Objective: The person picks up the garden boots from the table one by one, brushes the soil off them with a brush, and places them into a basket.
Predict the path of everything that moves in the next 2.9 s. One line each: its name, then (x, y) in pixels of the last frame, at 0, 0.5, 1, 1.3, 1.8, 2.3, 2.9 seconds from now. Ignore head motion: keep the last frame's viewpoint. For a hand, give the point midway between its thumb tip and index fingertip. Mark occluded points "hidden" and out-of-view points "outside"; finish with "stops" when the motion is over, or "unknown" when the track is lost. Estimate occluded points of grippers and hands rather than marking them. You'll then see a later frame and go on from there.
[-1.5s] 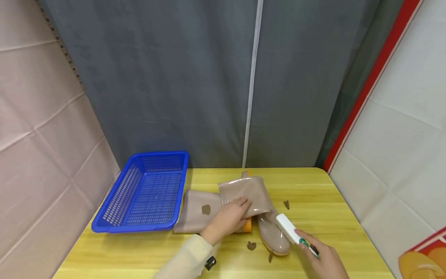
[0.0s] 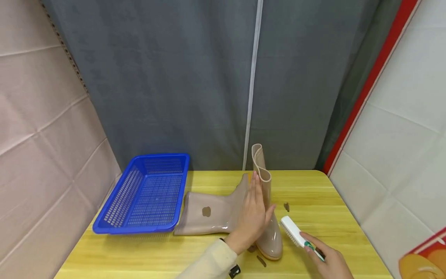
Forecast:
white scrub brush with green handle: (298, 236) (300, 237) (296, 244) (295, 244) (298, 247) (296, 247) hidden
beige rubber boot with orange sole: (266, 200) (270, 199) (274, 199) (275, 202) (276, 204) (276, 203) hidden
left hand: (267, 193) (276, 189) (283, 197) (286, 200) (282, 195) (287, 199) unknown
right hand: (304, 244) (305, 247) (302, 253) stops

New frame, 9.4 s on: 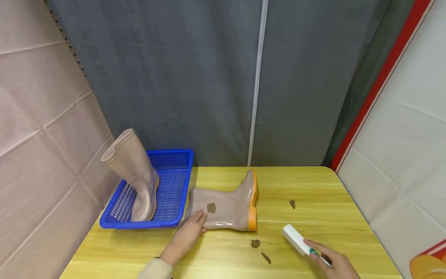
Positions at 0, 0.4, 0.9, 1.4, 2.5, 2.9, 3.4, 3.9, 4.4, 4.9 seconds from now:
white scrub brush with green handle: (301, 243) (301, 242) (304, 240) (303, 239) (297, 237) (290, 235) (260, 227) (242, 223) (252, 231) (246, 220)
beige rubber boot with orange sole: (225, 209) (228, 208) (247, 206) (253, 213) (250, 217) stops
flat brown soil clump: (211, 208) (214, 206) (233, 202) (241, 213) (235, 217) (235, 218) (235, 218) (236, 219) (237, 220) (234, 227)
left hand: (206, 223) (207, 218) (226, 214) (238, 226) (234, 235) (231, 225) stops
right hand: (307, 250) (308, 249) (310, 249) (309, 246) (303, 246) (295, 242) (266, 234) (242, 225) (253, 238) (249, 226)

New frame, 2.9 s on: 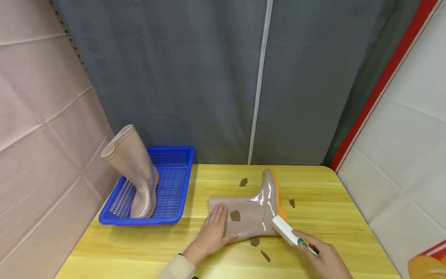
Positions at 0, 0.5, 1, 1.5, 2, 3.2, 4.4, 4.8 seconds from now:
white scrub brush with green handle: (290, 234) (260, 225) (241, 221) (251, 229) (245, 218) (247, 233) (256, 219) (256, 211)
flat brown soil clump: (235, 215) (235, 215) (236, 217) (237, 218) (234, 225) hidden hidden (249, 215)
right hand: (295, 241) (266, 233) (242, 223) (253, 237) (248, 224) (250, 237) (260, 224) (261, 215)

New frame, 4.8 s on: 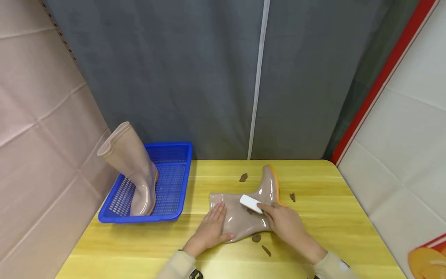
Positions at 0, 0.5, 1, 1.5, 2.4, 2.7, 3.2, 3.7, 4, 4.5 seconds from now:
white scrub brush with green handle: (256, 207) (254, 215) (265, 223) (252, 213) (248, 208) (253, 214) (259, 217) (257, 219) (262, 222) (250, 216)
flat brown soil clump: (249, 211) (250, 216) (251, 221) (246, 217) (238, 209) (242, 213) (243, 213) (242, 215) (242, 209) (241, 210)
right hand: (261, 211) (257, 218) (267, 226) (254, 217) (253, 214) (257, 219) (262, 221) (260, 224) (264, 224) (250, 221)

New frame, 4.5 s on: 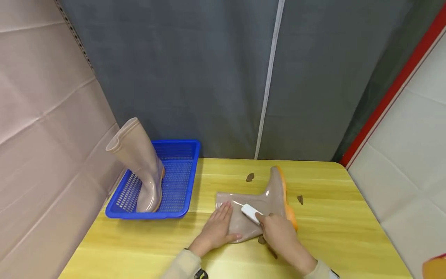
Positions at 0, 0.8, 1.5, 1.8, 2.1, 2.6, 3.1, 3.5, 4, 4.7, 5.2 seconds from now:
white scrub brush with green handle: (256, 217) (257, 213) (269, 223) (261, 217) (262, 223) (267, 220) (262, 226) (263, 216) (256, 225) (254, 218) (267, 231)
flat brown soil clump: (248, 211) (247, 213) (254, 221) (249, 217) (249, 219) (253, 221) (246, 218) (249, 217) (244, 218) (248, 222) (250, 225)
right hand: (257, 223) (261, 216) (272, 228) (264, 223) (265, 231) (269, 229) (264, 234) (265, 225) (258, 232) (256, 225) (266, 232)

